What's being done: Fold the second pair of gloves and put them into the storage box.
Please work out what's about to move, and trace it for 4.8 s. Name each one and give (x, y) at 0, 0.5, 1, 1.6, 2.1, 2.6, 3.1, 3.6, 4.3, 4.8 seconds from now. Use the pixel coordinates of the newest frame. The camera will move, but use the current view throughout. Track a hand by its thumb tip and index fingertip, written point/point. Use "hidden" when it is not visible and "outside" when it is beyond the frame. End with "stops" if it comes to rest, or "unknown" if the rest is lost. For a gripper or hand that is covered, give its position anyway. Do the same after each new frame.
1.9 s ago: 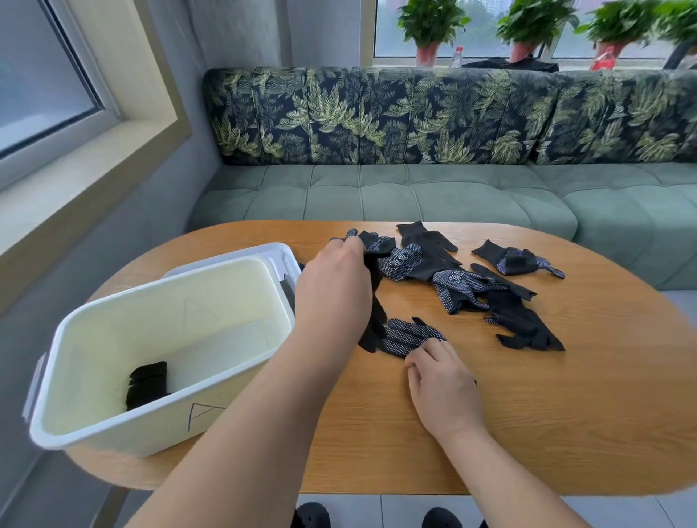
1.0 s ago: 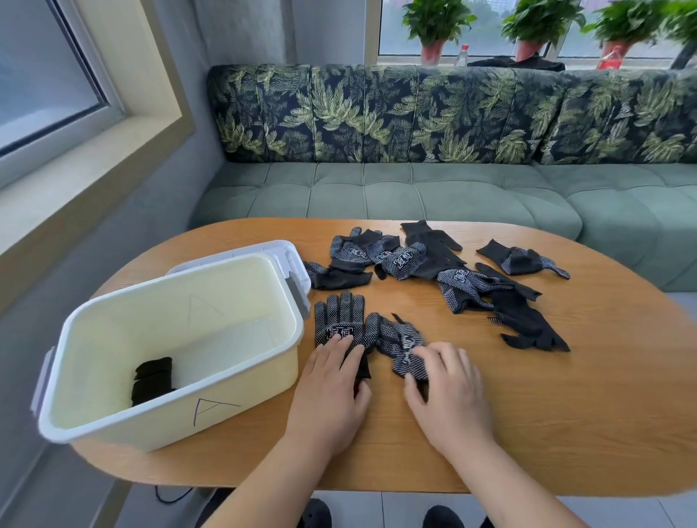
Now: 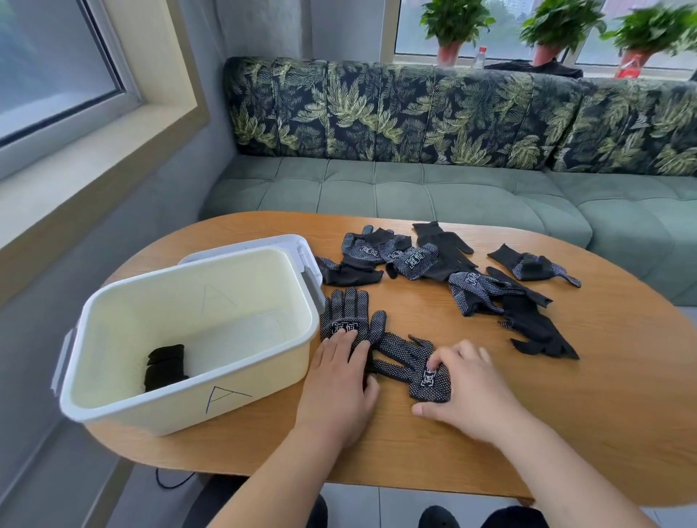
black dotted work glove: (423, 369) (445, 363) (434, 301) (438, 317) (418, 295) (418, 295) (441, 317) (459, 305) stops
black dotted work glove: (362, 248) (362, 248) (362, 248) (362, 248) (362, 248) (368, 229) (381, 337) (382, 338) (420, 385) (420, 385)
left hand: (370, 373)/(366, 342) (370, 370)/(367, 336) (371, 369)/(368, 337) (371, 369)/(368, 336) (368, 375)/(366, 345) (369, 372)/(366, 342) (378, 374)/(359, 317) (377, 373)/(363, 323) (374, 373)/(360, 333) (374, 368)/(366, 342)
right hand: (411, 406)/(430, 373) (459, 342)/(446, 336) (418, 301)/(424, 290) (421, 358)/(427, 336) (361, 292)/(368, 274) (385, 240)/(384, 228) (431, 358)/(428, 344) (400, 374)/(397, 351) (433, 353)/(436, 331) (432, 323)/(440, 304)

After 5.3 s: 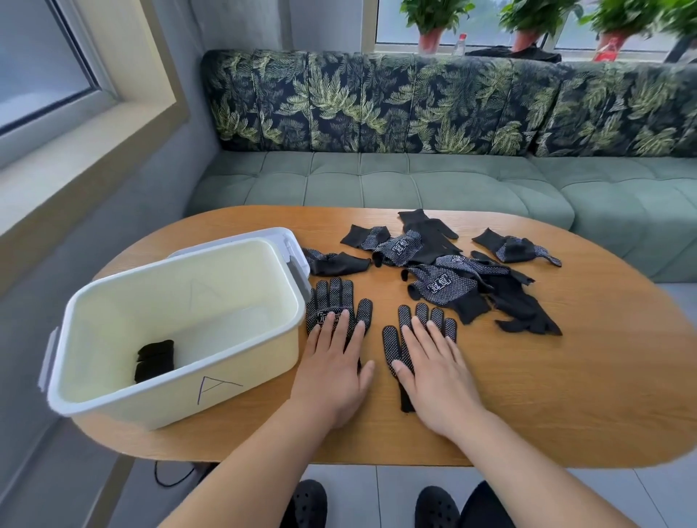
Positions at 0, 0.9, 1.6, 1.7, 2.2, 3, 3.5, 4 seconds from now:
black dotted work glove: (335, 314) (339, 333) (336, 345) (336, 345) (337, 349) (436, 366) (459, 366) (453, 356)
black dotted work glove: (415, 346) (416, 349) (419, 348) (419, 348) (419, 350) (410, 333) (395, 352) (383, 354)
left hand: (372, 355)/(361, 316) (379, 376)/(372, 334) (372, 399)/(367, 359) (371, 400)/(367, 364) (355, 400)/(352, 397) (433, 365)/(429, 357) (384, 392)/(374, 359) (372, 396)/(368, 368)
right hand: (398, 358)/(407, 321) (405, 368)/(404, 334) (394, 391)/(392, 357) (398, 391)/(394, 356) (407, 391)/(398, 370) (456, 356)/(443, 363) (487, 351)/(486, 393) (493, 330)/(464, 361)

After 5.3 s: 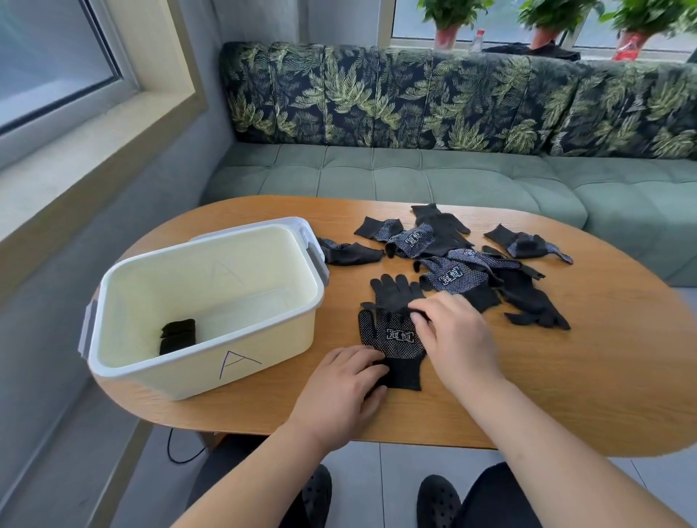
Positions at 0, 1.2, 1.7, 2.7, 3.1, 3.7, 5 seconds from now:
black dotted work glove: (401, 302) (397, 334) (393, 329) (383, 333) (387, 344) (400, 347) (399, 344)
left hand: (382, 384)/(384, 369) (379, 387)/(373, 371) (383, 385)/(376, 379) (377, 376)/(375, 353) (382, 371)/(371, 325) (398, 402)/(391, 369) (377, 381)/(380, 371)
right hand: (420, 316)/(416, 308) (402, 381)/(391, 369) (391, 352)/(389, 332) (370, 325)/(380, 289) (384, 344)/(393, 305) (412, 371)/(420, 332) (412, 391)/(413, 375)

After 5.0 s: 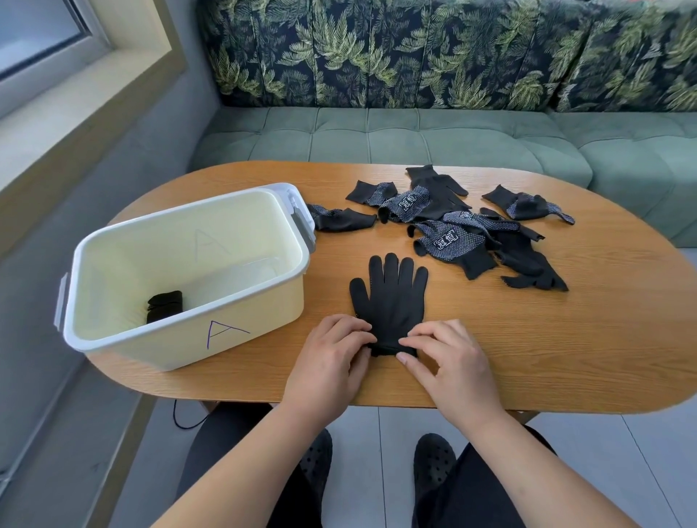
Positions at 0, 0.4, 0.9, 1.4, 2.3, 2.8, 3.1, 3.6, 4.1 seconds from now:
black dotted work glove: (391, 310) (389, 315) (389, 320) (389, 320) (389, 316) (388, 324) (388, 322) (391, 321) (390, 315)
left hand: (368, 347)/(371, 337) (371, 352)/(371, 343) (369, 344)/(364, 326) (371, 347)/(372, 334) (373, 346)/(377, 329) (365, 342)/(367, 323) (363, 334)/(359, 314) (383, 361)/(386, 332) (387, 358)/(378, 313)
right hand: (404, 356)/(405, 341) (398, 364)/(403, 341) (409, 350)/(411, 326) (412, 348)/(408, 334) (407, 353)/(405, 328) (414, 345)/(410, 321) (421, 339)/(414, 312) (420, 337)/(412, 309) (409, 343)/(404, 317)

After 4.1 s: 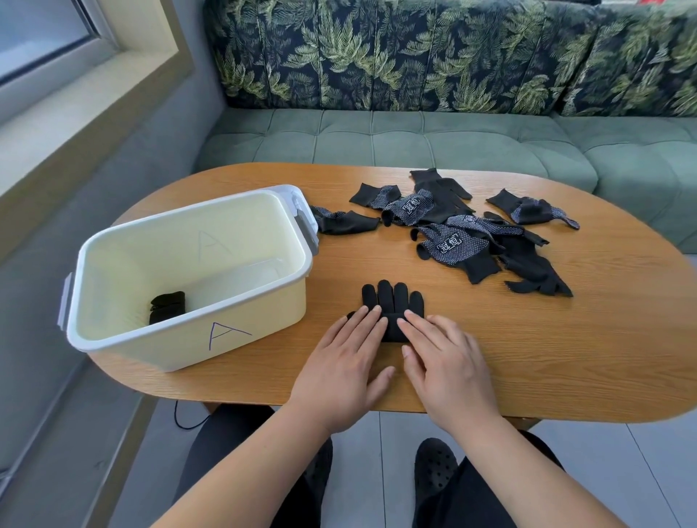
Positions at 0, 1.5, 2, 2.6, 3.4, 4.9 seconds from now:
black dotted work glove: (392, 319) (391, 335) (391, 329) (388, 325) (383, 324) (398, 309)
left hand: (389, 363)/(381, 317) (361, 338)/(362, 317) (375, 354)/(377, 332) (384, 355)/(378, 321) (376, 345)/(366, 307) (394, 309)/(379, 292)
right hand: (411, 347)/(406, 321) (417, 343)/(418, 317) (432, 342)/(421, 326) (400, 351)/(402, 315) (405, 346)/(403, 310) (424, 296)/(410, 292)

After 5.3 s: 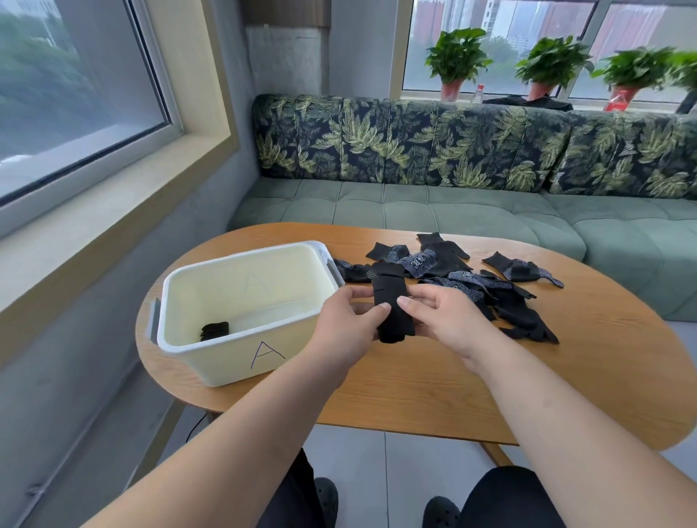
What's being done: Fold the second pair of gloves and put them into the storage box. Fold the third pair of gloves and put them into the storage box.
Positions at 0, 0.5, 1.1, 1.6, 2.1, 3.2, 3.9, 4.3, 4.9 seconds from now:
black dotted work glove: (391, 304) (304, 274) (250, 297) (236, 327) (238, 327) (245, 324) stops
black dotted work glove: (457, 290) (457, 290) (457, 290) (457, 290) (457, 290) (457, 290) (457, 290) (437, 312) (439, 315)
black dotted work glove: (391, 304) (304, 274) (250, 297) (236, 327) (238, 327) (245, 324) stops
black dotted work glove: (353, 271) (353, 271) (353, 271) (353, 271) (353, 271) (353, 271) (353, 271) (353, 271) (375, 278)
left hand: (386, 304)/(377, 293) (288, 272)/(287, 272) (193, 278)/(201, 273) (198, 285)/(207, 278) (199, 284)/(208, 278) (395, 315)/(400, 309) (393, 325)/(381, 298) (392, 307)/(379, 285) (385, 307)/(385, 291)
right hand: (401, 301)/(394, 291) (312, 270)/(316, 260) (254, 288)/(257, 282) (243, 329)/(243, 320) (246, 317)/(242, 317) (419, 324)/(412, 324) (429, 331)/(445, 314) (427, 337)/(429, 330) (427, 335)/(427, 333)

